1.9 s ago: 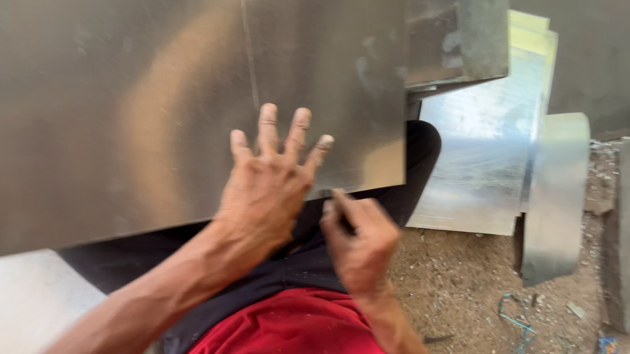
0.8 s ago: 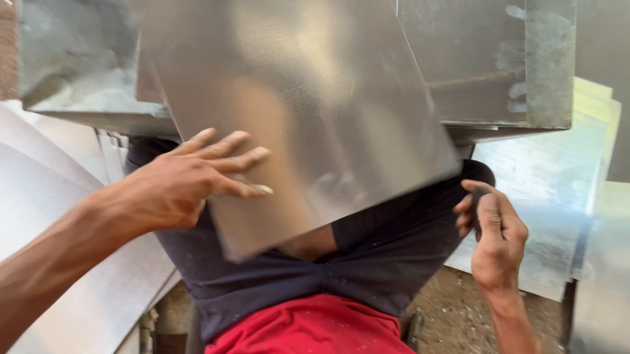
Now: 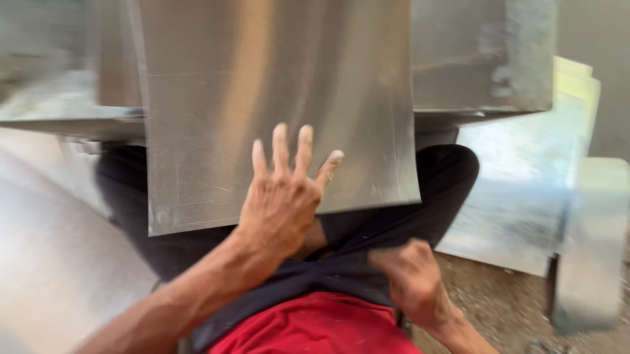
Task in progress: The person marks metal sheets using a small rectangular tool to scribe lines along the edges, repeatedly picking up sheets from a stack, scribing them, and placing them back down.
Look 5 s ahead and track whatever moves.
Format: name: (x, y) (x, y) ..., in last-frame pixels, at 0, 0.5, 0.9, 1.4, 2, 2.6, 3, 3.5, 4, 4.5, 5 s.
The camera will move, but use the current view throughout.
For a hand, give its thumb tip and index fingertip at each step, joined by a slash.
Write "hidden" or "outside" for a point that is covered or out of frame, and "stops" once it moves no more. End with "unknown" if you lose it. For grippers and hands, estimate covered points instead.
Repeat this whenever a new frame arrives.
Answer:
small dark rectangular scribing tool: (385, 171) (362, 197) (440, 189) (439, 192) (353, 194) (427, 157) (363, 124) (411, 190) (376, 189) (420, 194) (428, 209)
shiny rectangular metal sheet: (278, 88) (278, 92) (276, 98) (251, 89) (230, 81) (175, 97) (165, 96) (199, 101) (200, 102) (209, 114) (160, 104)
left hand: (300, 190)/(340, 151) (322, 195)/(360, 150) (310, 191)/(355, 156) (273, 187)/(324, 151) (270, 193)/(301, 153) (296, 187)/(329, 120) (268, 214)/(310, 172) (304, 193)/(345, 140) (313, 187)/(343, 138) (302, 193)/(339, 141) (247, 180)/(299, 143)
right hand: (385, 247)/(380, 246) (376, 191)/(380, 186) (463, 199)/(446, 186) (428, 187)/(434, 180) (371, 191)/(357, 185) (430, 167)/(434, 146) (381, 131)/(371, 126) (406, 192)/(409, 183) (371, 186)/(376, 176) (429, 210)/(426, 196) (421, 189)/(430, 181)

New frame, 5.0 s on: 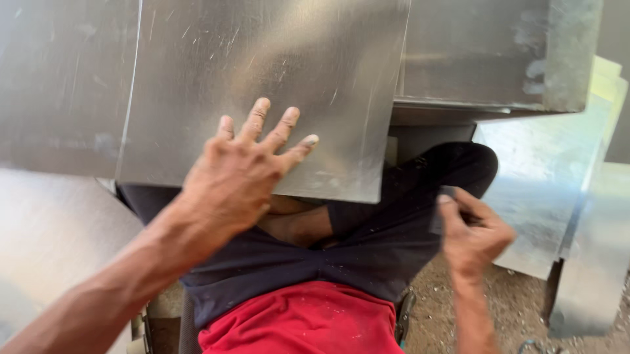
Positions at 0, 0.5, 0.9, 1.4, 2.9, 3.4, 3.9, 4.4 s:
small dark rectangular scribing tool: (443, 207) (368, 155) (459, 206) (372, 114) (423, 194) (423, 185) (370, 116) (377, 222)
shiny rectangular metal sheet: (172, 79) (171, 70) (228, 70) (255, 77) (260, 94) (232, 84) (238, 85) (232, 73)
left hand: (258, 165)/(315, 130) (274, 181)/(311, 139) (177, 198)/(242, 189) (251, 219)/(304, 177) (304, 210)/(345, 145) (241, 188)/(296, 153) (240, 192)/(277, 161) (250, 209)/(292, 172)
right hand: (438, 187)/(448, 179) (384, 146)/(364, 141) (467, 189)/(453, 179) (389, 118)/(384, 115) (423, 202)/(429, 191) (423, 186)/(425, 173) (384, 122)/(379, 120) (383, 226)/(377, 225)

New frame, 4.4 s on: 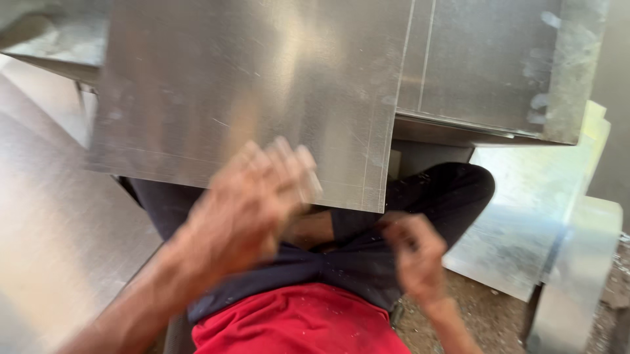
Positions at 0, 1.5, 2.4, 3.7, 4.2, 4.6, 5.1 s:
small dark rectangular scribing tool: (386, 228) (313, 210) (380, 212) (483, 212) (452, 144) (446, 137) (471, 207)
shiny rectangular metal sheet: (256, 74) (37, 205) stops
shiny rectangular metal sheet: (477, 57) (477, 57) (341, 57) (314, 99) (319, 56) (331, 47) (346, 53)
left hand: (275, 203)/(318, 172) (180, 137)/(172, 124) (118, 170)/(92, 152) (321, 220)/(384, 176) (337, 185)/(403, 157) (338, 179)/(405, 151) (372, 166)/(435, 140)
right hand: (391, 232)/(385, 231) (293, 213)/(294, 204) (365, 205)/(358, 201) (481, 213)/(491, 198) (465, 151)/(460, 145) (468, 151)/(457, 145) (471, 204)/(476, 198)

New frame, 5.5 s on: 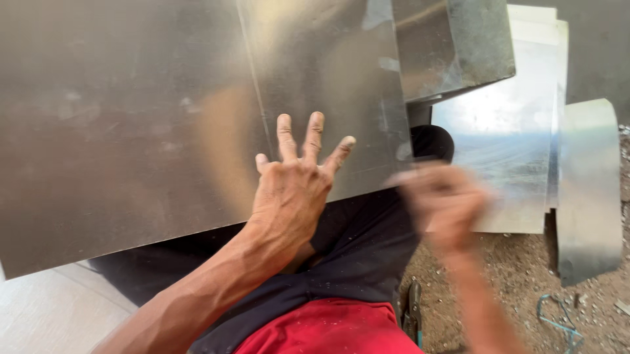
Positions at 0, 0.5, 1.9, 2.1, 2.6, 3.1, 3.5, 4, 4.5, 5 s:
small dark rectangular scribing tool: (408, 187) (415, 190) (408, 182) (355, 151) (353, 176) (350, 202) (436, 190) (354, 217) (341, 148) (329, 138)
shiny rectangular metal sheet: (192, 103) (187, 113) (166, 132) (180, 129) (176, 121) (222, 117) (205, 120) (209, 124) (147, 133) (161, 124)
left hand: (304, 189)/(352, 134) (304, 188)/(349, 138) (202, 270)/(218, 192) (234, 235)/(269, 185) (231, 232)/(260, 183) (262, 219)/(297, 161) (255, 219)/(293, 165) (260, 219)/(292, 165) (187, 226)/(234, 179) (236, 221)/(251, 171)
right hand: (408, 160)/(417, 151) (397, 186)/(403, 178) (415, 189)/(402, 174) (361, 157)/(357, 145) (343, 264)/(329, 262) (330, 191)/(334, 186) (440, 179)/(432, 175) (339, 210)/(343, 200) (358, 162)/(357, 156) (336, 143)/(331, 140)

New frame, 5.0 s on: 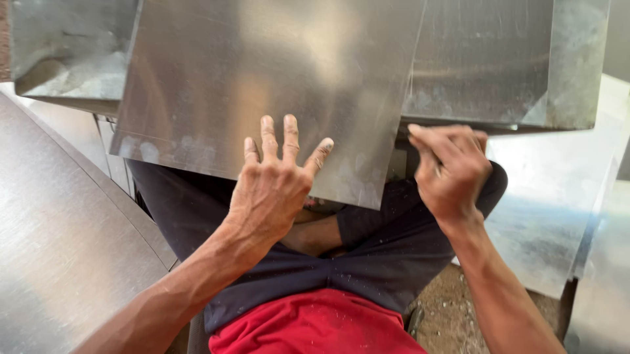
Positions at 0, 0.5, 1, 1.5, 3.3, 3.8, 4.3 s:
small dark rectangular scribing tool: (408, 132) (413, 207) (456, 164) (395, 234) (428, 207) hidden hidden
shiny rectangular metal sheet: (276, 69) (268, 61) (232, 60) (220, 71) (269, 65) (288, 56) (304, 70)
left hand: (294, 184)/(327, 140) (243, 188)/(295, 160) (318, 155)/(369, 107) (305, 196)/(353, 152) (268, 166)/(329, 138) (331, 169)/(336, 156) (329, 164)/(336, 148)
right hand: (411, 139)/(409, 134) (417, 214)/(412, 208) (451, 176)/(457, 162) (402, 231)/(394, 225) (431, 199)/(435, 197) unknown

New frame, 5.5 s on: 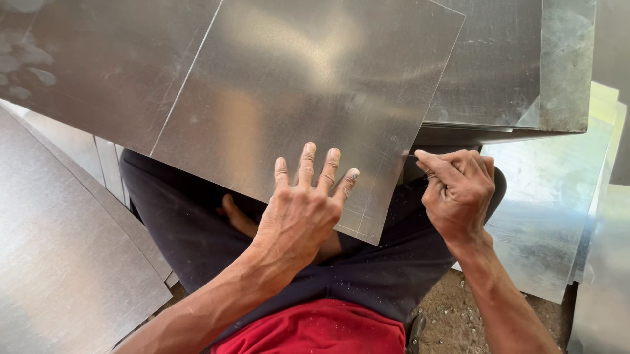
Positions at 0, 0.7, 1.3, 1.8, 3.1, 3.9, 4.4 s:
small dark rectangular scribing tool: (411, 155) (403, 153) (394, 150) (381, 147) (473, 184) (489, 199) (375, 222)
shiny rectangular metal sheet: (217, 74) (237, 93) (243, 98) (246, 106) (265, 93) stops
left hand: (314, 211)/(353, 171) (279, 222)/(326, 192) (265, 219)/(305, 177) (257, 227)/(299, 183) (302, 195)/(346, 153) (305, 196)/(346, 154) (305, 199)/(343, 151)
right hand: (423, 166)/(421, 159) (421, 251)/(417, 247) (407, 168)/(409, 157) (392, 148)/(384, 144) (459, 162)/(465, 162) (480, 187)/(480, 182) (374, 205)/(381, 191)

